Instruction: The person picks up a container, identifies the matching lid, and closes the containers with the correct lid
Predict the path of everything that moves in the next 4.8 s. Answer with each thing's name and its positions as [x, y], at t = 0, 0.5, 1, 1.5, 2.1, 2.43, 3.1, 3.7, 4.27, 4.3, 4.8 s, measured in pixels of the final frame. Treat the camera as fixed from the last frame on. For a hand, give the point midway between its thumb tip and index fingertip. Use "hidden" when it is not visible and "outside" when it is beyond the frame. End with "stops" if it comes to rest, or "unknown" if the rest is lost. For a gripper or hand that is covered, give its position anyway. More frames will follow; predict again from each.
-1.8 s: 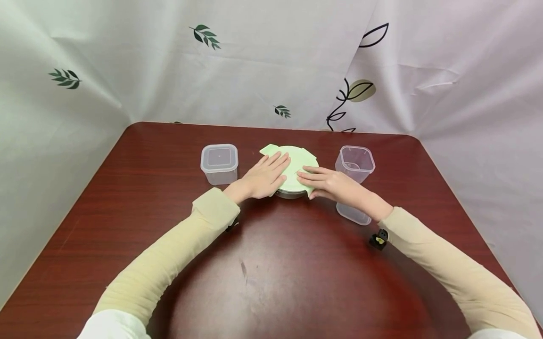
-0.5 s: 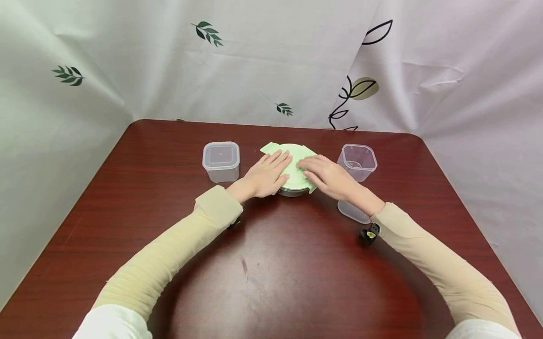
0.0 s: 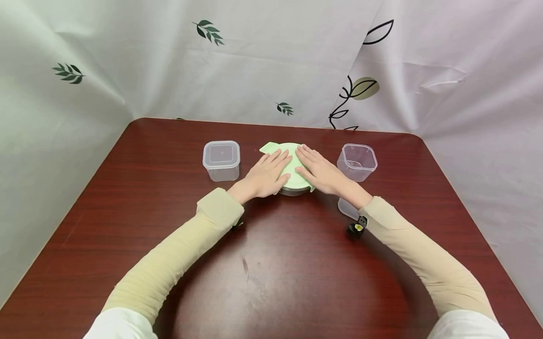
left hand: [288, 165] [285, 162] [274, 147] [271, 149] [272, 151] [273, 149] [272, 148] [268, 152] stops

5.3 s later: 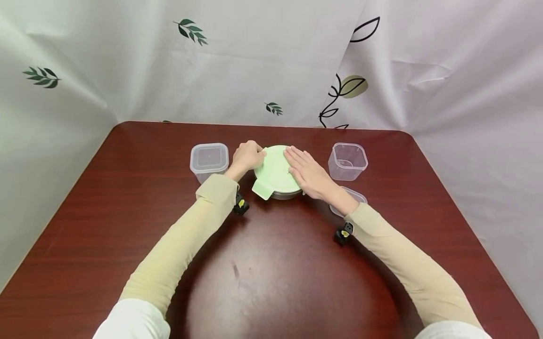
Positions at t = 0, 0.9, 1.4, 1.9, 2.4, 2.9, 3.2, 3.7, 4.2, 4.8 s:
left hand: [260, 156] [263, 153] [266, 175] [268, 189] [268, 194] [269, 193] [269, 193] [271, 192] [269, 189] [263, 183]

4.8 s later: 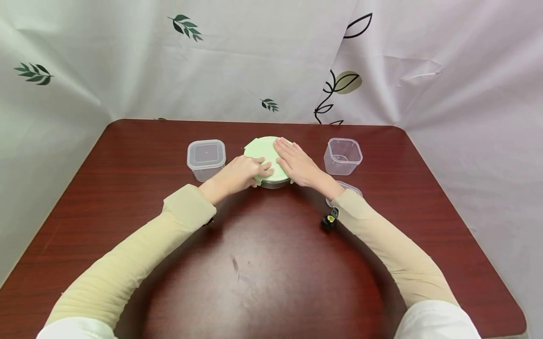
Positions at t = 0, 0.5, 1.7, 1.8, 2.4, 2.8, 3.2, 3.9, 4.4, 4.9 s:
clear square plastic lid: [344, 195] [344, 195] [344, 195] [344, 195] [344, 195] [344, 195] [344, 195] [346, 198] [350, 196] [353, 187]
left hand: [260, 179] [265, 184] [324, 170] [326, 168] [330, 161] [326, 163] stops

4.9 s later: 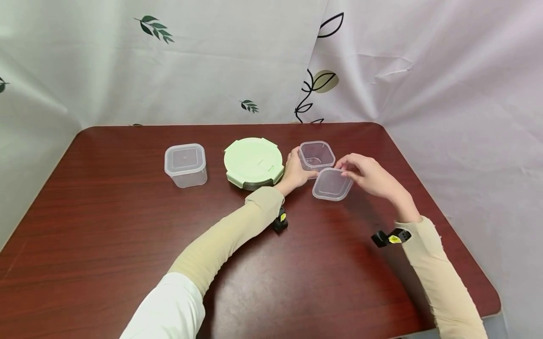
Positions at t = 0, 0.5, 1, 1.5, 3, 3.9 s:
clear square plastic lid: [333, 185] [329, 154] [318, 157] stops
right hand: [338, 173] [342, 148] [330, 162] [326, 165] [304, 150] [305, 152]

